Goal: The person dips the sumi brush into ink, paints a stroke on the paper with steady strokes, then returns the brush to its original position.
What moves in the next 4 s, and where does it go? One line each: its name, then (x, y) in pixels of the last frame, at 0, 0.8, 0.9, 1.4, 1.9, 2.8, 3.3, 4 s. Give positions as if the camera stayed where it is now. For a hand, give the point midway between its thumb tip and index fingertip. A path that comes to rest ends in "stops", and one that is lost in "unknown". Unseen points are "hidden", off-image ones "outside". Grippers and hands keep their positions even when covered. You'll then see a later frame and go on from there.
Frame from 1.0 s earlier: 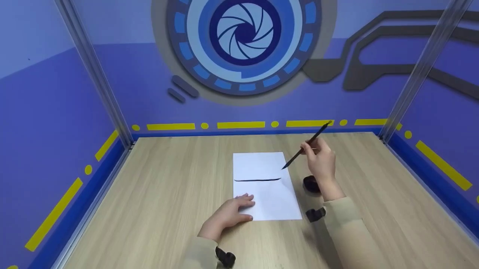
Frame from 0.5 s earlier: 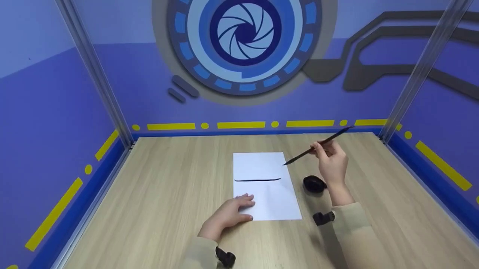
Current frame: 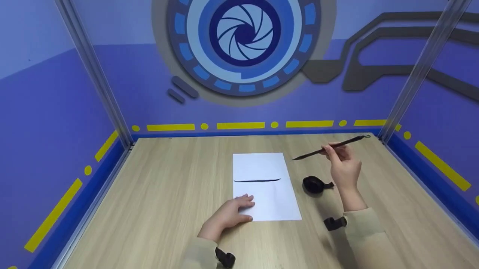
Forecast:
black sumi brush: (330, 147) (340, 165) (337, 168) (330, 175) (333, 186) (334, 200) stops
right hand: (329, 148) (329, 163) (327, 166) (330, 180) (333, 194) (334, 206) stops

